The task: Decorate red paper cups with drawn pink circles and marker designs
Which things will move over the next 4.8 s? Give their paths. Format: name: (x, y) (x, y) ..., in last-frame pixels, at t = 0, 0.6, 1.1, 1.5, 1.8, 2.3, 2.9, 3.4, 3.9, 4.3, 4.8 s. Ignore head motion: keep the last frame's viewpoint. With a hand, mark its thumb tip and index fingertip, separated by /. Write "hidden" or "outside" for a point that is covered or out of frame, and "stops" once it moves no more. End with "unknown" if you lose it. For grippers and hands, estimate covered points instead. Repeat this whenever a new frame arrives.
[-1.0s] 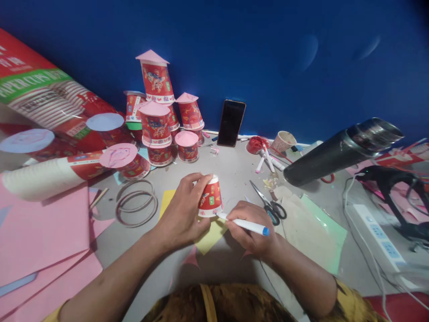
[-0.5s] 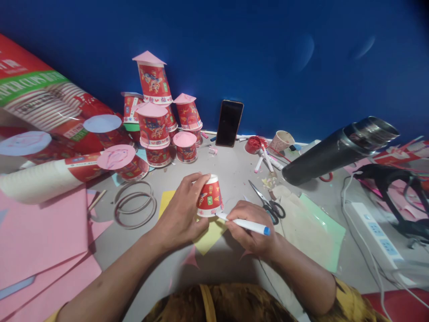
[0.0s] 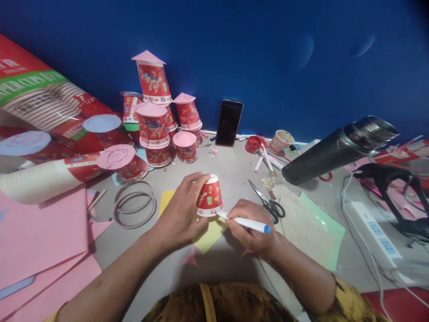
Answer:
white marker with blue end: (244, 222) (245, 220) (244, 222) (242, 222) (241, 223) (248, 219) (241, 219) (258, 215) (248, 220) (246, 222) (244, 223)
left hand: (202, 212)/(212, 177) (201, 213)/(212, 177) (203, 213)/(212, 177) (204, 214)/(213, 177) (204, 214)/(213, 177) (205, 210)/(210, 173) (213, 215)/(209, 174) (203, 207)/(204, 174) (202, 208)/(207, 177) (201, 210)/(209, 178) (200, 211)/(211, 179)
right hand: (228, 218)/(226, 223) (229, 217)/(227, 221) (228, 220)/(225, 224) (226, 221)/(224, 225) (225, 220)/(224, 225) (233, 214)/(229, 215) (229, 211)/(227, 212) (242, 211)/(235, 207) (231, 216)/(229, 218) (229, 218)/(226, 222) (227, 222)/(224, 224)

